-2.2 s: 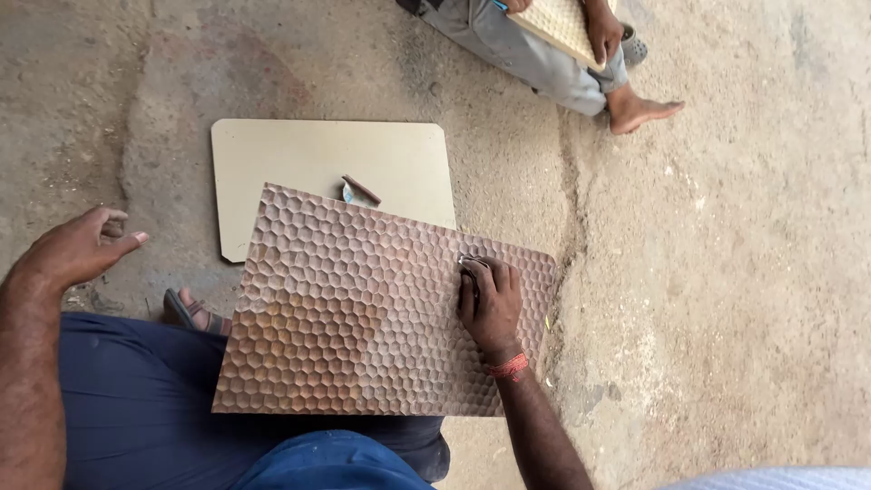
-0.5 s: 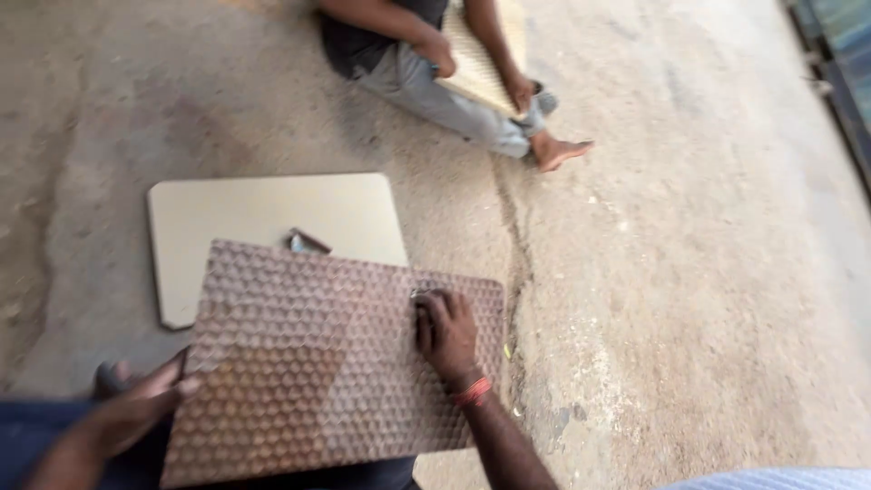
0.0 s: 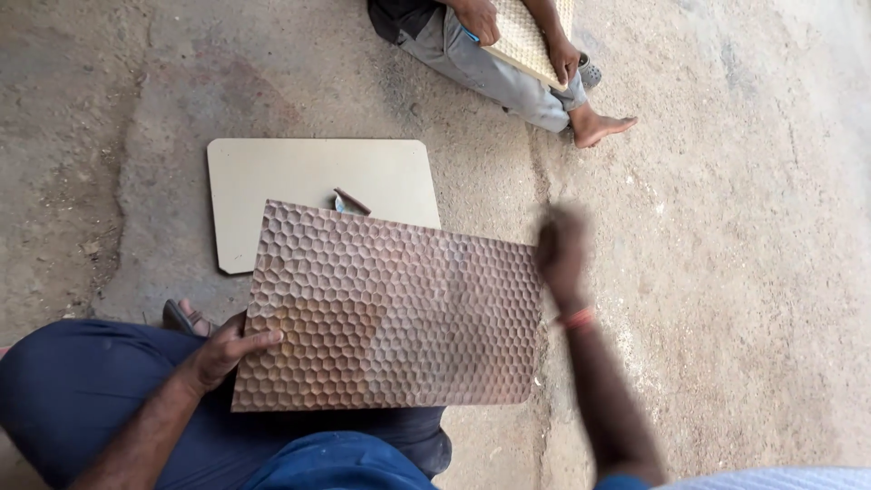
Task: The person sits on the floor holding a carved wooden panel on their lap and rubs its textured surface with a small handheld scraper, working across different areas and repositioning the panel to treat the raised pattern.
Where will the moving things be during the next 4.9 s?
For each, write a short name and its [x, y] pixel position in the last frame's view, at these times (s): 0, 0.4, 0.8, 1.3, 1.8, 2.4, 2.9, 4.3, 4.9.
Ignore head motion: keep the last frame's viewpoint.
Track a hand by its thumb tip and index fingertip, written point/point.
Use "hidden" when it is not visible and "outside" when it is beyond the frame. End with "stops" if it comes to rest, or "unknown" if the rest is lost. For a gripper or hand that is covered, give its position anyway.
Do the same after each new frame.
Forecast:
brown honeycomb-carved wooden panel: [392, 316] [392, 319] [394, 323] [392, 325] [392, 307] [396, 312] [402, 300] [381, 296] [392, 304]
left hand: [274, 335]/[286, 311] [274, 341]/[285, 318] [275, 345]/[288, 322] [267, 359]/[275, 334] [262, 337]/[273, 312] [282, 337]/[293, 316] [287, 329]/[291, 310] [277, 329]/[282, 268] [277, 332]/[283, 280]
right hand: [550, 227]/[546, 210] [834, 135]/[812, 129] [550, 310]/[544, 310] [540, 324]/[537, 318] [544, 296]/[545, 290] [572, 278]/[565, 287] [804, 102]/[789, 109] [305, 318]/[293, 296] [291, 328]/[286, 301]

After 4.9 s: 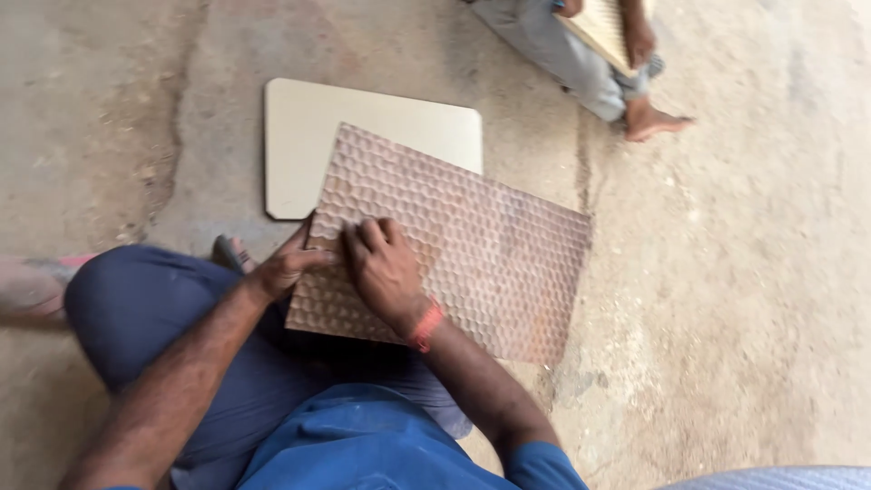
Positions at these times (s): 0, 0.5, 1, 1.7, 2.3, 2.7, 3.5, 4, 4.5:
brown honeycomb-carved wooden panel: [442, 253] [446, 256] [450, 259] [453, 259] [450, 261] [450, 259] [433, 262] [425, 237] [427, 234]
small handheld scraper: hidden hidden hidden hidden hidden hidden hidden [374, 226] [356, 232]
right hand: [347, 254]/[347, 225] [345, 250]/[351, 240] [352, 252]/[359, 249] [354, 248]/[364, 240] [351, 247]/[363, 237] [352, 245]/[364, 236] [774, 86]/[744, 102] [367, 226]/[366, 220] [347, 225]/[351, 219]

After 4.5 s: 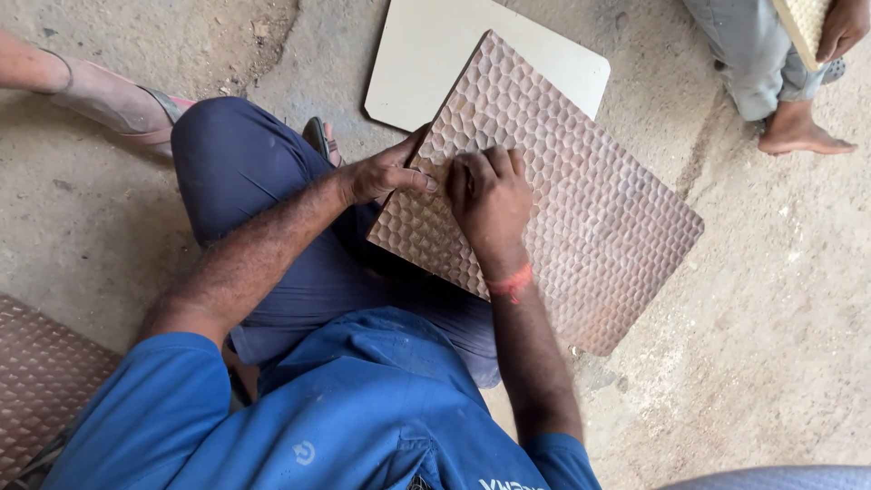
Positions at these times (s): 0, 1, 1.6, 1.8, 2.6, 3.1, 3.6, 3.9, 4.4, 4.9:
brown honeycomb-carved wooden panel: [533, 199] [538, 205] [534, 210] [536, 203] [536, 204] [535, 200] [540, 205] [534, 209] [536, 218] [533, 226]
small handheld scraper: [464, 174] [468, 176] [465, 182] [467, 173] [471, 176] [504, 185] [481, 186] [471, 183] [465, 187] [474, 186]
left hand: [427, 187]/[446, 123] [432, 191]/[451, 129] [430, 190]/[449, 127] [432, 191]/[448, 129] [434, 190]/[451, 127] [434, 190]/[454, 127] [435, 190]/[454, 126] [435, 191]/[452, 126] [429, 194]/[454, 138] [434, 187]/[459, 140]
right hand: [457, 163]/[463, 158] [457, 173]/[461, 169] [456, 176]/[459, 170] [460, 166]/[466, 159] [459, 169]/[465, 165] [486, 174]/[483, 170] [472, 176]/[476, 171] [468, 179]/[472, 172] [461, 185]/[467, 182] [472, 183]/[477, 179]

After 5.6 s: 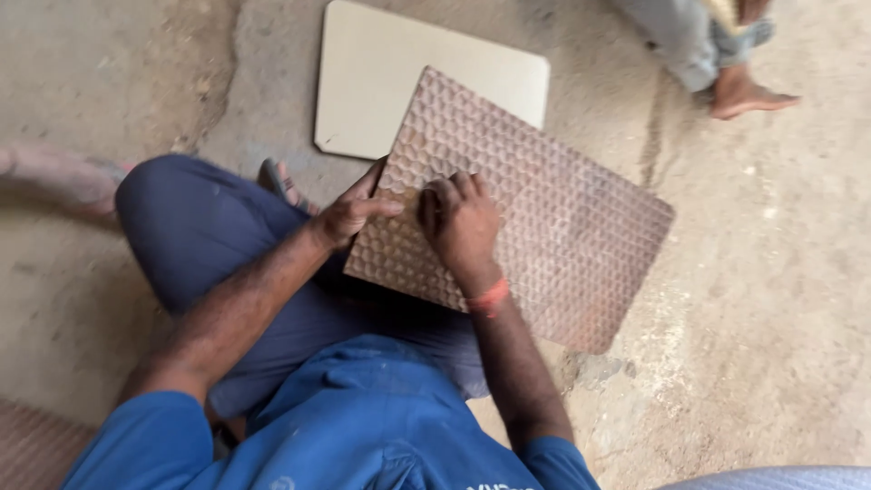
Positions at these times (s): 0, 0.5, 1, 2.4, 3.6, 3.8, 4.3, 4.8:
brown honeycomb-carved wooden panel: [506, 218] [502, 201] [497, 220] [496, 232] [498, 230] [499, 230] [494, 221] [482, 212]
small handheld scraper: [431, 197] [456, 201] hidden [425, 208] [423, 208] [424, 209] [427, 207] [430, 204]
left hand: [394, 207]/[408, 152] [391, 205]/[404, 149] [389, 214]/[402, 157] [383, 216]/[397, 165] [386, 220]/[399, 164] [385, 220]/[396, 163] [388, 218]/[393, 161] [381, 215]/[392, 157]
right hand: [426, 197]/[433, 190] [444, 195]/[443, 190] [419, 205]/[426, 198] [415, 213]/[425, 208] [420, 210]/[428, 202] [418, 214]/[429, 204] [420, 209]/[424, 200] [423, 201]/[427, 197]

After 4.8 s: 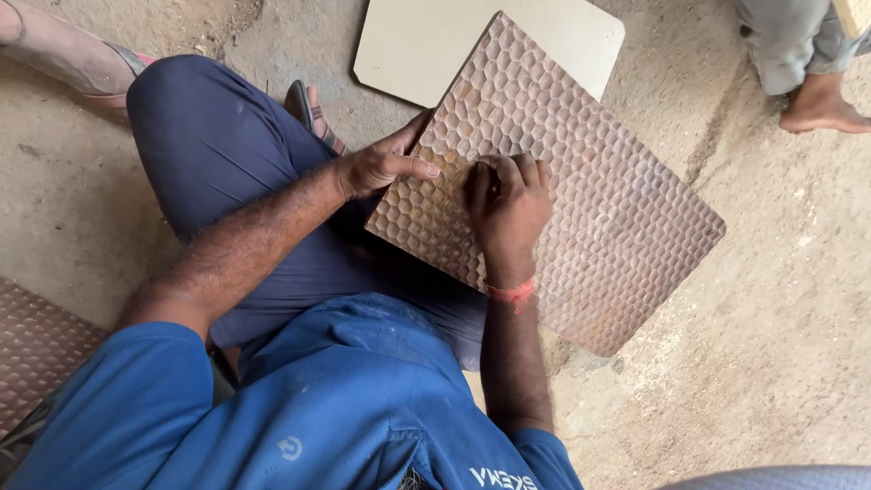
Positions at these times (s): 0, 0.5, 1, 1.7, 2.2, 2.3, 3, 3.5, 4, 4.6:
brown honeycomb-carved wooden panel: [542, 191] [543, 190] [540, 190] [537, 186] [537, 192] [541, 192] [554, 229] [562, 238] stops
small handheld scraper: [487, 171] [483, 178] [488, 166] [482, 182] [481, 182] [488, 191] [650, 332] [645, 328] [637, 325] [638, 324]
left hand: [431, 173]/[454, 107] [432, 174]/[449, 107] [435, 170]/[457, 106] [435, 166]/[454, 101] [432, 164]/[454, 99] [432, 164]/[455, 99] [472, 171]/[449, 97] [491, 173]/[457, 81] [484, 178]/[475, 82] [454, 187]/[438, 132]
right hand: [481, 167]/[486, 163] [477, 173]/[484, 169] [483, 166]/[489, 161] [482, 170]/[486, 168] [483, 174]/[487, 174] [501, 190]/[499, 184] [652, 315]/[653, 314] [644, 319]/[654, 315] [637, 315]/[647, 312] [638, 312]/[645, 310]

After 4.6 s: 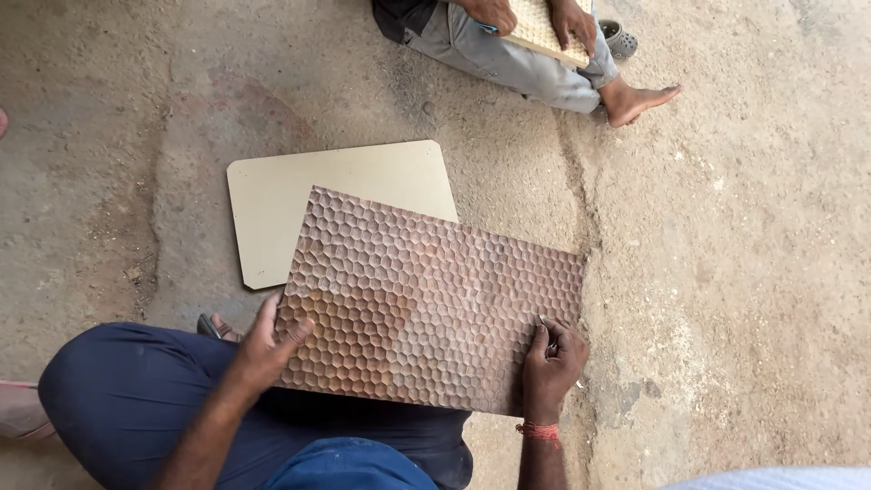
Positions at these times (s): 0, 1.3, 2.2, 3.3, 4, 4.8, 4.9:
brown honeycomb-carved wooden panel: [426, 308] [427, 292] [427, 293] [411, 292] [416, 281] [430, 284] [433, 290]
left hand: [310, 323]/[287, 289] [329, 307]/[290, 267] [329, 309]/[302, 280] [259, 260]/[286, 265] [275, 256]/[305, 261] [282, 235]/[322, 246] [281, 237]/[323, 249]

